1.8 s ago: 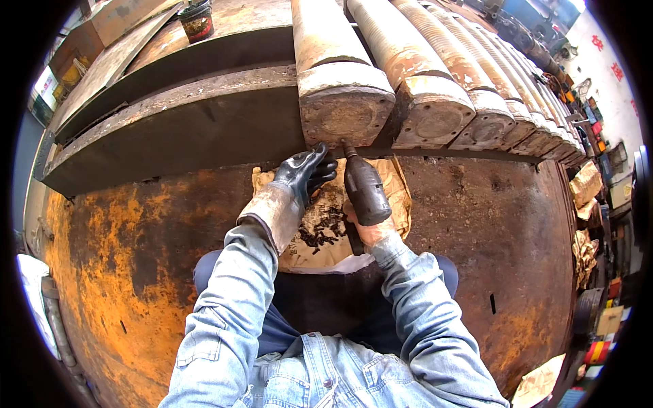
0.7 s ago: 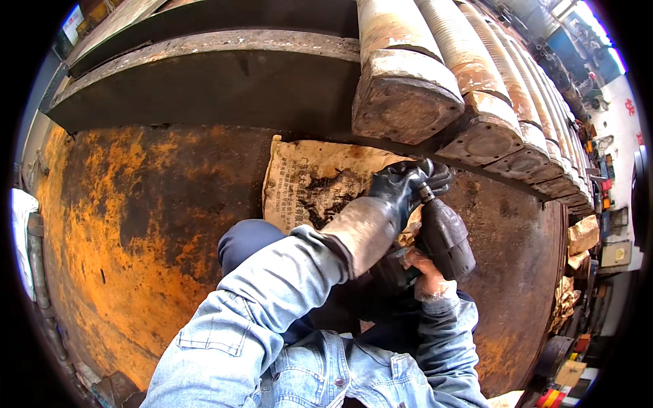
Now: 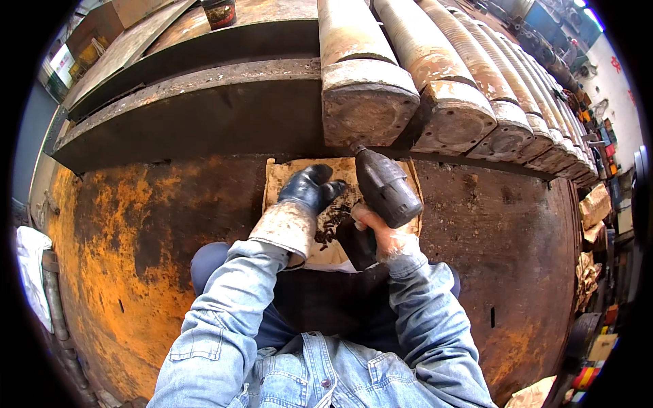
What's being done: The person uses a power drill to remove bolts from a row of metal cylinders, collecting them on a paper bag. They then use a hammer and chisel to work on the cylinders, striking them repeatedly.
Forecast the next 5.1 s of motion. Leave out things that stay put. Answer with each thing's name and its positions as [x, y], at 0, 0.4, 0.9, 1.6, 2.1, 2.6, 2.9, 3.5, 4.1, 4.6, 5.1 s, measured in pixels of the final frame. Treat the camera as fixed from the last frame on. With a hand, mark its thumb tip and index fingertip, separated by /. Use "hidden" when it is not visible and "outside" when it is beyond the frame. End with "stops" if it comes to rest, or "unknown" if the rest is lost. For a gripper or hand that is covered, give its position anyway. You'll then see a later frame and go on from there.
black cordless impact driver: [387, 188] [362, 172] [339, 179] [336, 177] [335, 178] [339, 179] [340, 179] [344, 181] [345, 181] [346, 183] [358, 181]
small metal socket bit: [356, 147] [334, 131] [330, 131] [329, 130] [329, 131] [331, 132] [333, 133] [335, 134] [335, 131] [334, 133] [336, 142]
left hand: [321, 177]/[322, 171] [275, 128]/[295, 132] [188, 116]/[251, 95] [253, 119]/[274, 124] [276, 123]/[291, 134] [289, 124]/[301, 135] [296, 124]/[305, 134] [298, 124]/[308, 135] [296, 126]/[304, 137] [301, 126]/[309, 137] [310, 124]/[319, 140]
right hand: [355, 213]/[357, 211] [329, 198]/[334, 189] [355, 171]/[340, 161] [341, 176]/[335, 166] [331, 186]/[341, 173] [340, 180]/[342, 174] [334, 186]/[344, 175] [337, 193]/[352, 174] [358, 170]/[347, 172] [359, 173]/[348, 169] [335, 206]/[338, 189]

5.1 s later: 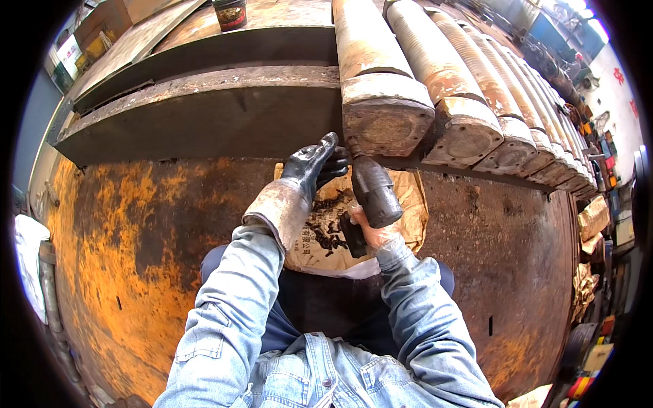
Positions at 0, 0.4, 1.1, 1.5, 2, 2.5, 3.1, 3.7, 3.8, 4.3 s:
black cordless impact driver: [374, 191] [376, 192] [382, 207] [384, 211] [394, 182] [386, 170] [379, 171] [377, 175] [378, 175] [386, 193]
small metal socket bit: [355, 152] [358, 153] [357, 159] [353, 161] [368, 129] [363, 119] [365, 118] [368, 119] [369, 119] [364, 144]
left hand: [334, 134]/[341, 150] [339, 135]/[345, 152] [359, 141]/[373, 148] [350, 143]/[357, 144] [341, 176]/[334, 167] [314, 152]/[314, 146] [313, 149]/[314, 144] [305, 151]/[307, 145] [307, 149]/[310, 144] [335, 133]/[348, 143]
right hand: [351, 213]/[355, 198] [353, 213]/[358, 201] [359, 230]/[362, 213] [361, 236]/[363, 220] [359, 204]/[363, 196] [347, 192]/[355, 175] [386, 165]/[378, 151] [384, 171]/[383, 163] [380, 180]/[381, 165] [401, 184]/[385, 175]

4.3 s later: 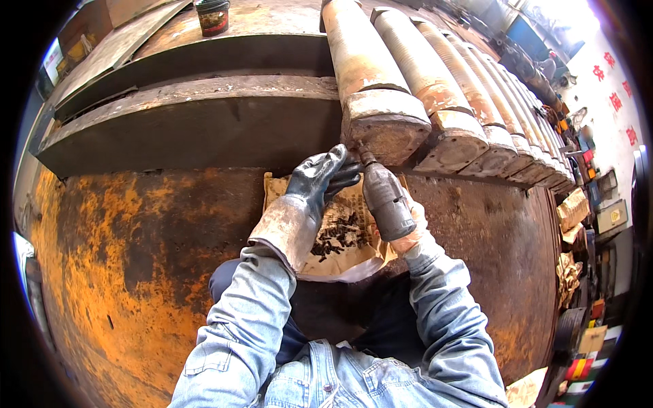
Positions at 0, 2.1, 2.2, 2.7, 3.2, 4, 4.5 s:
black cordless impact driver: [387, 201] [447, 247] [452, 246] [462, 241] [484, 236] [479, 232] [467, 225]
small metal socket bit: [365, 155] [427, 198] [431, 197] [443, 191] [474, 186] [456, 184] [445, 185]
left hand: [341, 146]/[351, 155] [361, 203]/[362, 198] [360, 208]/[361, 201] [355, 208]/[339, 191] [265, 169]/[255, 153] [271, 233]/[259, 233] unknown
right hand: [401, 192]/[385, 184] [422, 269]/[424, 236] [425, 264]/[425, 252] [435, 262]/[434, 248] [455, 253]/[457, 231] [449, 250]/[447, 233] [438, 244]/[438, 227]

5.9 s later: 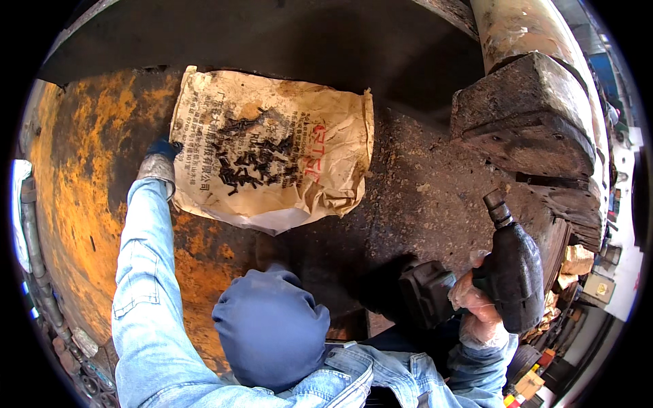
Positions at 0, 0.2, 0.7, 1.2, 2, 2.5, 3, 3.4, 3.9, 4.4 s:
black cordless impact driver: [513, 277] [497, 272] [470, 240] [377, 142] [313, 146] [298, 152] [293, 155] [291, 147] [295, 155] [295, 155]
brown printed paper bag: [270, 149] [259, 147] [252, 144] [246, 145] [249, 147] stops
small metal socket bit: [495, 202] [480, 205] [442, 190] [332, 96] [292, 113] [275, 118] hidden hidden hidden [457, 198]
left hand: [179, 145]/[170, 138] [172, 138]/[165, 129] [167, 136]/[161, 127] [172, 132]/[166, 124] [165, 132]/[155, 122] [266, 101]/[267, 116] [249, 96]/[252, 94] [222, 146]/[230, 141] [199, 185]/[223, 177] [462, 162]/[496, 170]
right hand: [476, 292]/[485, 257] [466, 286]/[474, 254] [449, 246]/[451, 224] [353, 171]/[350, 144] [295, 156]/[295, 148] [296, 134]/[291, 127] [301, 151]/[289, 142] [299, 161]/[297, 148] [384, 228]/[387, 212] [440, 266]/[442, 249]

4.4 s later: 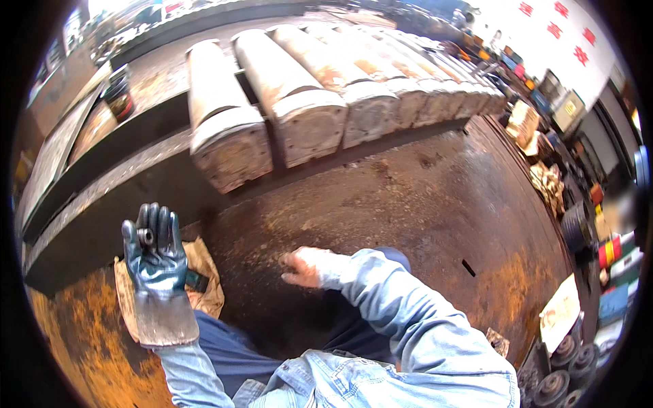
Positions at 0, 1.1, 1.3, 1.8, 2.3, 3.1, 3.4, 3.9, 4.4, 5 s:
small metal socket bit: [146, 238] [277, 242] [374, 105] [436, 48] [509, 56] [509, 81] [510, 73] [513, 76] hidden hidden
left hand: [130, 224]/[146, 209] [268, 225]/[275, 236] [368, 87]/[369, 107] [422, 30]/[435, 45] [503, 47]/[506, 54] [499, 68]/[502, 77] [501, 64]/[505, 71] [507, 70]/[509, 75] [515, 76]/[517, 80] [525, 72]/[525, 75]
right hand: [287, 278]/[286, 264] [309, 286]/[314, 286] [410, 257]/[401, 257] [519, 301]/[516, 307] [548, 238]/[545, 239] [540, 124]/[537, 126] [516, 106]/[513, 109] [503, 95]/[501, 93] [486, 78]/[481, 75] [556, 50]/[558, 47]

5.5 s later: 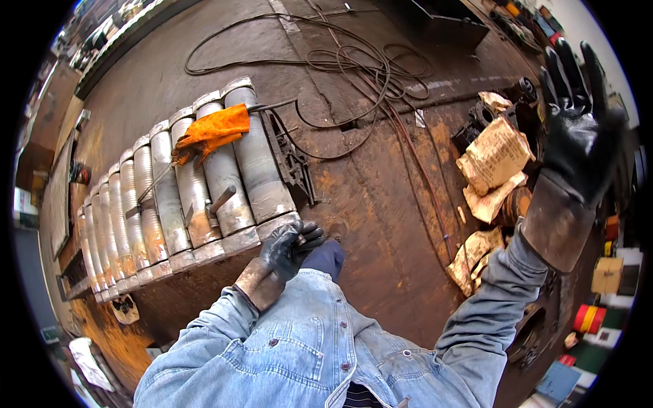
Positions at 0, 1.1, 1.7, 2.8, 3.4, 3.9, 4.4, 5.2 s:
left hand: [302, 221]/[302, 231] [393, 29]/[398, 34] outside outside outside outside outside outside
right hand: [621, 113]/[586, 58] [385, 35]/[376, 34] outside outside outside outside outside outside

